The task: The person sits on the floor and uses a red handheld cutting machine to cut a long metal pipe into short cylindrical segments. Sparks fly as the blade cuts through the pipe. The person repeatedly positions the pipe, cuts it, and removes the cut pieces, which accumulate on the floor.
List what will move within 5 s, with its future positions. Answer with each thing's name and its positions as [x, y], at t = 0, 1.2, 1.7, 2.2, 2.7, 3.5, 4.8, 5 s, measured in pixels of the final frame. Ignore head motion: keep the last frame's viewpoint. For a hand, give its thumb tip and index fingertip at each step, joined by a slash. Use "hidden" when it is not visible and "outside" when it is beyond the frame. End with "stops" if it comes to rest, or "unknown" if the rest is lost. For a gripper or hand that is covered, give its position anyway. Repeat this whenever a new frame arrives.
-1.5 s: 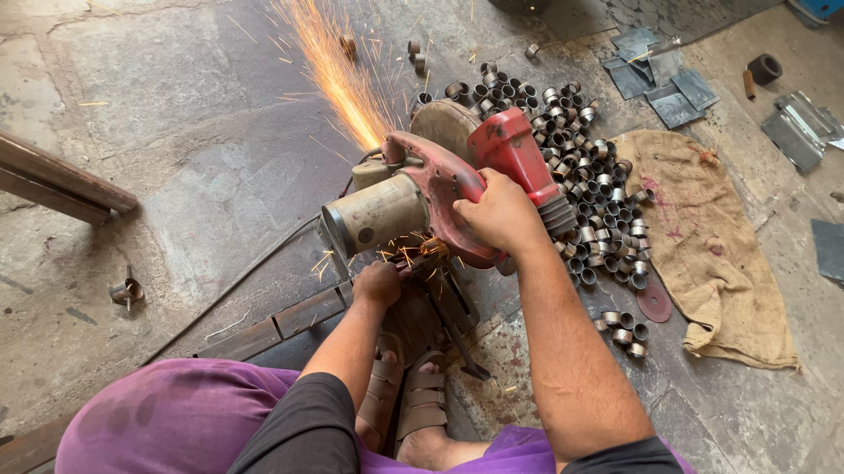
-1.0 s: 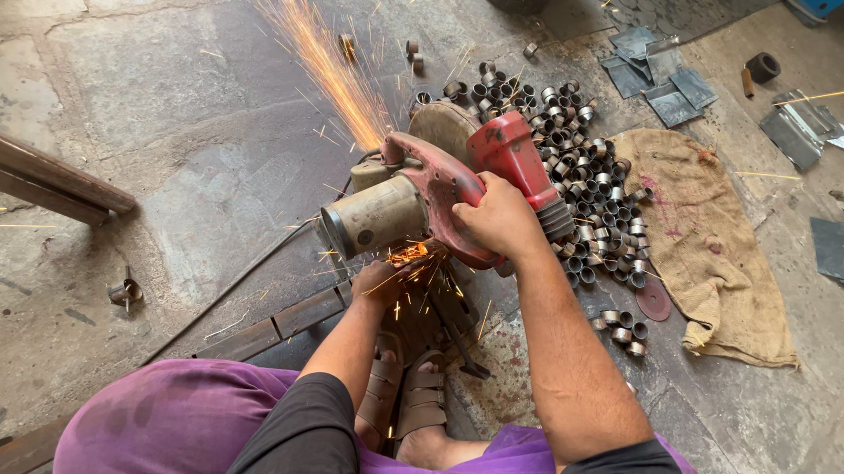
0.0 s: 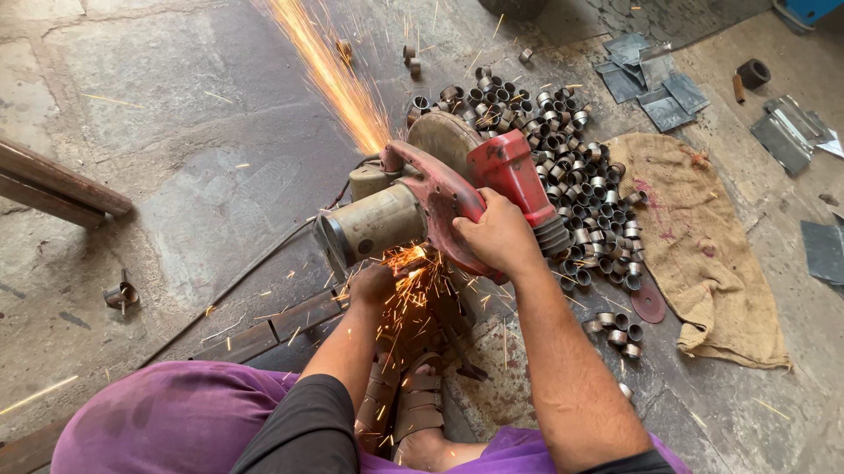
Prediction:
red chop saw: [439, 204] [440, 209] [439, 210] [441, 213] [440, 216] [441, 218] [427, 180] [424, 180]
red-handled pliers: [402, 271] hidden hidden hidden hidden hidden [422, 287] [432, 293]
left hand: [397, 277]/[387, 282] [391, 282]/[391, 279] [388, 286]/[386, 282] [389, 284]/[387, 276] [392, 281]/[389, 270] [398, 283]/[404, 266] [412, 296]/[410, 293] [431, 300]/[423, 296]
right hand: [456, 223]/[468, 205] [459, 232]/[472, 216] [459, 236]/[472, 220] [459, 240]/[472, 223] [460, 244]/[472, 225] [463, 249]/[476, 230] [433, 176]/[442, 172] [430, 174]/[437, 172]

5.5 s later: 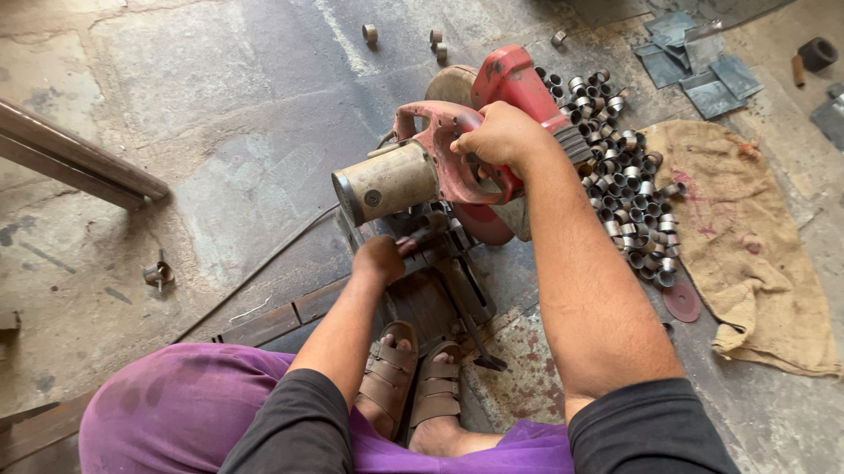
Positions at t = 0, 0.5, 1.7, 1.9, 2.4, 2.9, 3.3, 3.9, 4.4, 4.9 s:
red chop saw: [448, 155] [447, 151] [446, 144] [447, 142] [445, 144] [448, 144] [450, 142] [448, 158] [445, 157] [436, 143]
red-handled pliers: [407, 245] [358, 246] [416, 233] [391, 225] [394, 218] [396, 240] [474, 278] [425, 293] [424, 316] [424, 316]
short steel pipe piece: [433, 230] [376, 224] hidden hidden hidden hidden hidden hidden hidden hidden
small steel ring: hidden [441, 205] [439, 214] [338, 121] stops
left hand: [404, 250]/[393, 254] [351, 263]/[344, 261] [414, 233]/[399, 237] [384, 233]/[387, 225] [389, 226]/[384, 230] [373, 257]/[370, 258] [453, 295]/[461, 286] [408, 322]/[413, 302] [410, 343]/[412, 318] [301, 268]/[312, 255]
right hand: [456, 151]/[464, 148] [452, 144]/[463, 143] [447, 135]/[468, 131] [449, 134]/[470, 129] [446, 134]/[467, 128] [446, 133]/[467, 132] [451, 132]/[465, 132] [454, 148]/[468, 135] [447, 150]/[465, 142] [435, 129]/[457, 131]

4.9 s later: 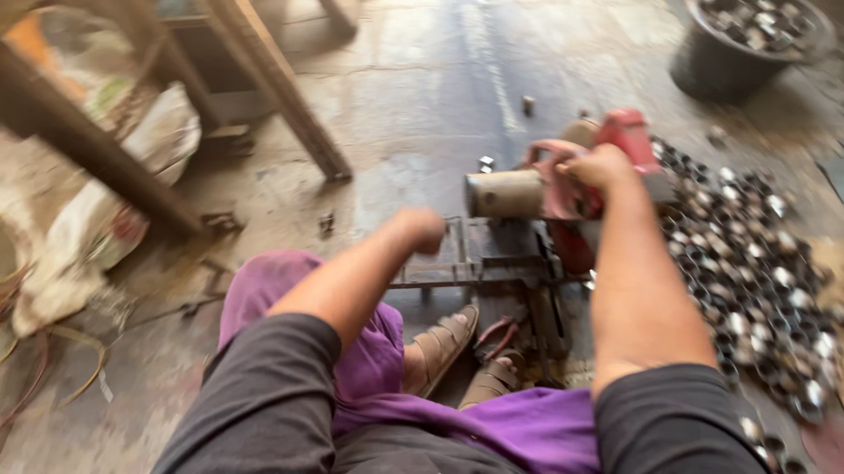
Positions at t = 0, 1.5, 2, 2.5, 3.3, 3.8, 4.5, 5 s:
red chop saw: [561, 184] [622, 198] [636, 193] [635, 198] [627, 200] [593, 190] [587, 175] [581, 158]
long steel pipe: [277, 68] [278, 62] [281, 47] [268, 31] outside outside [413, 90] [373, 199]
left hand: [427, 245]/[436, 241] [315, 104]/[298, 95] [307, 66]/[305, 56] [283, 85]/[294, 61] [344, 88]/[296, 55] [379, 118]/[365, 91] [350, 155]/[355, 127] [292, 206]/[317, 198]
right hand: [563, 172]/[581, 179] [652, 214]/[655, 189] [666, 218]/[669, 179] [672, 222]/[674, 186] [665, 216]/[692, 198] [613, 199]/[644, 184] [604, 137]/[597, 161] [598, 109]/[586, 142]

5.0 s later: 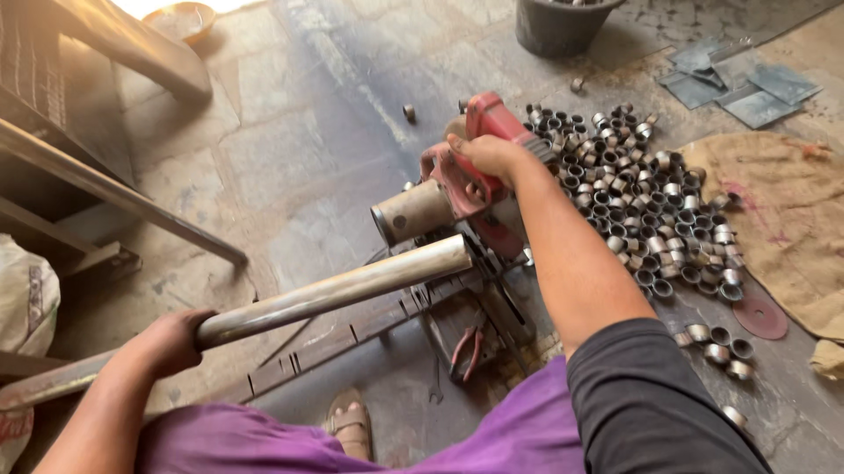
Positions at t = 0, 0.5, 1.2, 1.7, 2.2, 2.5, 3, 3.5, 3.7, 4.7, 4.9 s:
red chop saw: [459, 184] [462, 198] [453, 204] [452, 205] [451, 205] [450, 213] [454, 216] [456, 222] [458, 232] [462, 239] [463, 239]
long steel pipe: [270, 313] [289, 344] [326, 370] [327, 367] [333, 369] [331, 372] [340, 370] [339, 370] [336, 371] stops
left hand: [194, 347]/[221, 324] [289, 350]/[299, 330] [322, 378]/[334, 355] [337, 366]/[345, 347] [379, 360]/[375, 340] [375, 361]/[380, 339] [386, 354]/[391, 335] [388, 356]/[396, 329] stops
right hand: [453, 138]/[458, 167] [448, 179]/[456, 183] [450, 182]/[455, 181] [452, 185]/[457, 183] [462, 194]/[463, 180] [457, 205]/[460, 169] [457, 215]/[460, 193] [465, 222]/[472, 201] [470, 239]/[476, 212] [473, 255]/[480, 229] [474, 255]/[480, 230]

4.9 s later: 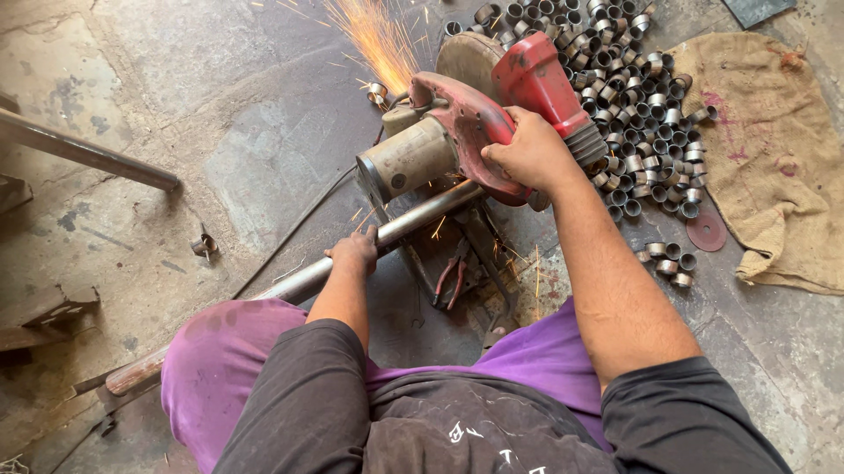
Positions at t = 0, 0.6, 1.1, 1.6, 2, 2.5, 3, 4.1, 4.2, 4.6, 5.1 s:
red chop saw: [471, 134] [470, 134] [470, 136] [471, 137] [470, 138] [471, 139] [472, 142] [475, 147] stops
right hand: [486, 156]/[491, 122] [485, 156]/[489, 123] [487, 158]/[491, 123] [489, 161]/[493, 125] [488, 165]/[494, 127] [487, 167]/[495, 128] [491, 171]/[497, 134] [499, 180]/[506, 142] [499, 182]/[508, 144] [503, 185]/[511, 148] [505, 189]/[515, 153]

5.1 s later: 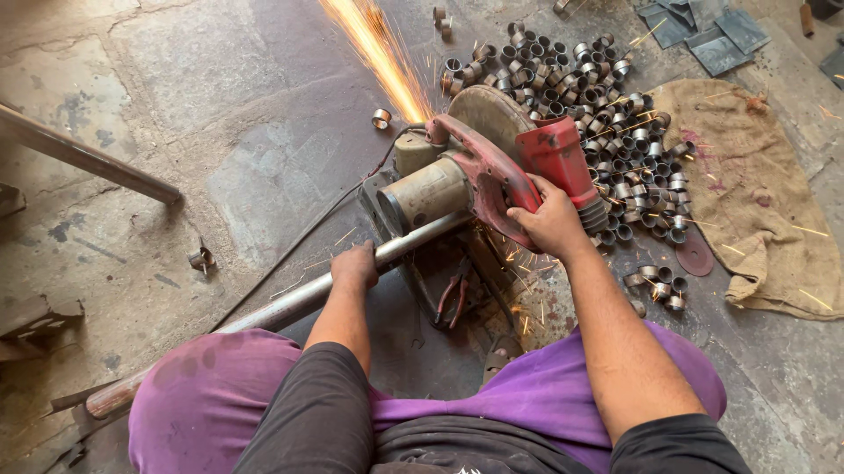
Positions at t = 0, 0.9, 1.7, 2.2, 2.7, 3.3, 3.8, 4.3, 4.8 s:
red chop saw: [484, 176] [486, 178] [487, 177] [487, 166] [486, 116] stops
long steel pipe: [297, 303] [297, 304] [298, 305] [299, 300] [310, 296] [319, 291] [315, 284] [310, 282] [333, 280]
left hand: [367, 272]/[369, 251] [371, 268]/[371, 248] [380, 279]/[372, 249] [370, 273]/[371, 244] [366, 271]/[369, 249] [376, 280]/[385, 251] [362, 272]/[372, 246] [357, 268]/[369, 231] [387, 275]/[404, 248]
right hand: [511, 213]/[519, 179] [515, 217]/[522, 184] [516, 217]/[522, 185] [515, 195]/[515, 169] [503, 104]/[503, 96] stops

